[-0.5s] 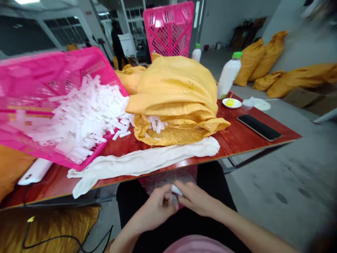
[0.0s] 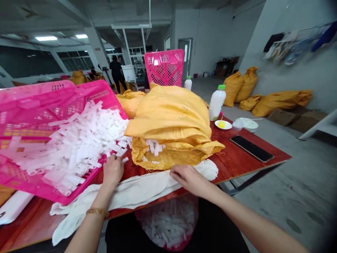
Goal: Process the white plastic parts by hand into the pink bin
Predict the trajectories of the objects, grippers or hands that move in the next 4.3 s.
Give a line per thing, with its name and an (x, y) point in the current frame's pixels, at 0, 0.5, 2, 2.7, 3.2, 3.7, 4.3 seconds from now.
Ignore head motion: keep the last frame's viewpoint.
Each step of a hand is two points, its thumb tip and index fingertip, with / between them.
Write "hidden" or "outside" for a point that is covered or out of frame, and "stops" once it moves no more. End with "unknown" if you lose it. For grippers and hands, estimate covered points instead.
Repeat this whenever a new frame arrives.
flat white plastic strip: (124, 160) (119, 168) (165, 210) (167, 216) hidden hidden hidden
white plastic sleeve: hidden (156, 154) (175, 213) (181, 228) hidden hidden hidden
flat white plastic strip: hidden hidden hidden hidden hidden (119, 153) (120, 166)
left hand: (123, 160)/(124, 160) (122, 171)/(121, 171) (165, 215)/(165, 222) (170, 230)/(171, 236) unknown
right hand: (170, 175)/(169, 178) (159, 160)/(157, 159) (172, 219)/(168, 214) (174, 225)/(177, 233) unknown

